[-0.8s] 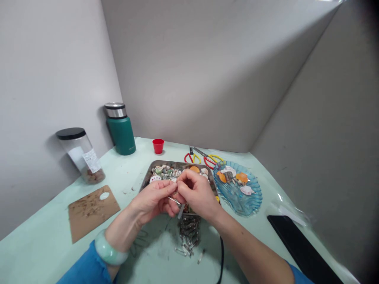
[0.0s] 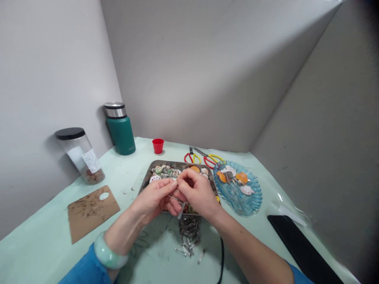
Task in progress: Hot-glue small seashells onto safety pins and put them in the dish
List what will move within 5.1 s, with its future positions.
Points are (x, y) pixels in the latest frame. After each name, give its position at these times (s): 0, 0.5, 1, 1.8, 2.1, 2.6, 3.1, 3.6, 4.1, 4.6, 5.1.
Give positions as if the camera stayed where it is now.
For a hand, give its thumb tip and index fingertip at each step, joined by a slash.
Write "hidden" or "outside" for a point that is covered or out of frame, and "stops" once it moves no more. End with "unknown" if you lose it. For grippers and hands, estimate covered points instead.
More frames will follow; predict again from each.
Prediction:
safety pin with small seashells: (176, 189) (177, 184) (175, 182) (177, 181) (176, 181) (177, 180) (175, 183) (175, 184) (175, 182) (175, 182) (179, 179)
left hand: (179, 182)/(180, 193) (179, 181)/(175, 185) (175, 177)/(173, 190) (177, 180)/(175, 183) (175, 178)/(174, 182) (180, 181)/(179, 180) (175, 176)/(177, 189) (176, 179)/(180, 188) (178, 181)/(176, 196) (177, 181)/(175, 195) (173, 175)/(178, 185)
right hand: (180, 182)/(180, 186) (179, 179)/(173, 180) (176, 178)/(173, 176) (177, 176)/(179, 182) (178, 175)/(180, 179) (179, 176)/(175, 176) (175, 180)/(171, 173) (175, 180)/(172, 175) (176, 180)/(173, 177) (178, 179)/(174, 176) (181, 173)/(179, 176)

